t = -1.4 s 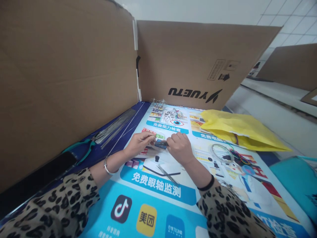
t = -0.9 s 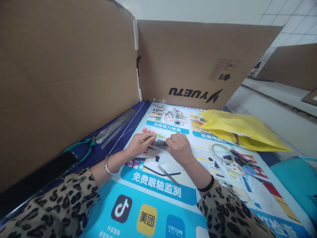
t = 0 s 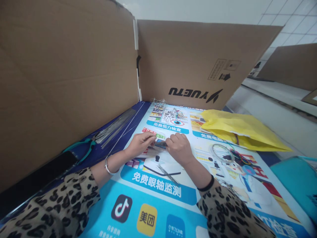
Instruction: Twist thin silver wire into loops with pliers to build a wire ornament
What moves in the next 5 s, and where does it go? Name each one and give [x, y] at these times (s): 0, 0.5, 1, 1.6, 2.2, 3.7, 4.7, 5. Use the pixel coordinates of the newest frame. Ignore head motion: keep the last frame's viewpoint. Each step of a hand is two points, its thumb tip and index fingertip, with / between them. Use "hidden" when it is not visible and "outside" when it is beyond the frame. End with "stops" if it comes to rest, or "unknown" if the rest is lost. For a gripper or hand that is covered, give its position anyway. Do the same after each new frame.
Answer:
yellow-handled pliers: [164, 144] [164, 144] [164, 144] [163, 145] [167, 146] [164, 151] stops
thin silver wire piece: [156, 141] [156, 141] [156, 141] [157, 142] [156, 141] [156, 148] stops
left hand: [155, 138]/[156, 142] [155, 138]/[156, 142] [155, 138]/[156, 142] [154, 141]/[156, 142] [154, 137]/[156, 142] [154, 144]/[157, 145] [155, 147]/[157, 149] [154, 144]/[156, 147]
right hand: [167, 143]/[169, 145] [167, 142]/[169, 144] [167, 143]/[169, 145] [167, 145]/[167, 146] [170, 145]/[172, 147] [167, 149]/[169, 152] [168, 150]/[168, 153] [170, 148]/[170, 151]

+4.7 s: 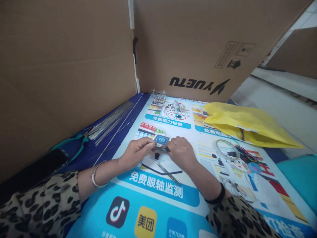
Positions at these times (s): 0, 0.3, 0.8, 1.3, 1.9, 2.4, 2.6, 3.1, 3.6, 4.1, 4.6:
yellow-handled pliers: [165, 148] [167, 147] [162, 151] [159, 152] [159, 153] [160, 154] [159, 154] [159, 153] [160, 154] [160, 154] [161, 151]
thin silver wire piece: [156, 145] [156, 144] [154, 146] [154, 146] [155, 147] [155, 148] [156, 149] [156, 148] [155, 148] [156, 149] [148, 144]
left hand: [154, 145]/[157, 147] [153, 142]/[156, 145] [154, 140]/[151, 147] [154, 141]/[153, 147] [155, 141]/[153, 148] [154, 144]/[157, 148] [154, 146]/[157, 150] [154, 143]/[154, 149] [154, 145]/[156, 150] [155, 147]/[157, 150] [143, 144]/[143, 148]
right hand: [169, 147]/[169, 150] [170, 145]/[170, 148] [165, 147]/[168, 150] [164, 148]/[166, 150] [163, 149]/[166, 153] [163, 153]/[165, 156] [163, 153]/[165, 155] [163, 151]/[165, 154] [164, 154]/[165, 156] [163, 155]/[165, 155] [164, 152]/[166, 152]

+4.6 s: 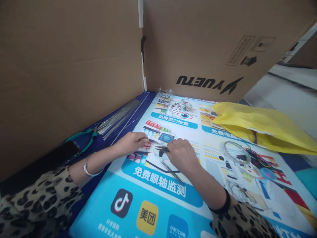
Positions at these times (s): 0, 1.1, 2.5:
yellow-handled pliers: [165, 149] [163, 157] [176, 152]
thin silver wire piece: [153, 141] [153, 151] [160, 145]
left hand: [147, 141]/[148, 145] [146, 155]/[151, 157] [150, 159]/[159, 152]
right hand: [168, 151]/[170, 150] [173, 159]/[171, 162] [182, 152]/[182, 155]

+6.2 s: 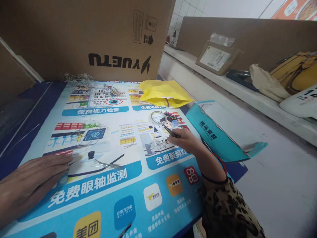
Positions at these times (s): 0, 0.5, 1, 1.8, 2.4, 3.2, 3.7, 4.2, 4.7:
yellow-handled pliers: [173, 134] [172, 135] [160, 134] [107, 135] [120, 126] [118, 142] [114, 157] [117, 157] [135, 134]
thin silver wire piece: hidden hidden [98, 166] [94, 145] [94, 137] [98, 142] [102, 144] [89, 144] [69, 150]
left hand: [55, 178]/[73, 163] [56, 178]/[73, 163] [90, 167]/[99, 158] [91, 137]/[92, 143] [87, 135]/[92, 135] [92, 140]/[96, 139] [94, 140]/[102, 142] [89, 140]/[88, 147] [60, 163]/[63, 163]
right hand: [169, 139]/[174, 142] [168, 139]/[171, 142] [154, 143]/[153, 144] [97, 144]/[101, 145] [111, 127]/[110, 128] [100, 145]/[103, 150] [108, 146]/[108, 150] [106, 149]/[104, 152] [130, 138]/[133, 139]

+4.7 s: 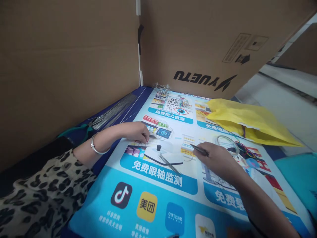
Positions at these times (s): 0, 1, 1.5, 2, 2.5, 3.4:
yellow-handled pliers: [202, 151] [215, 158] [188, 164] [204, 151] [210, 152] [194, 148]
thin silver wire piece: [153, 137] [155, 137] [159, 136] [178, 149] [176, 137] [175, 146]
left hand: [146, 143]/[148, 144] [149, 145]/[146, 146] [156, 138]/[155, 139] [178, 146]/[181, 146] [167, 142]/[167, 144] [169, 142]/[172, 146]
right hand: [196, 151]/[197, 154] [214, 161]/[208, 159] [193, 158]/[189, 159] [182, 150]/[181, 150] [186, 150]/[184, 142] [179, 150]/[178, 151]

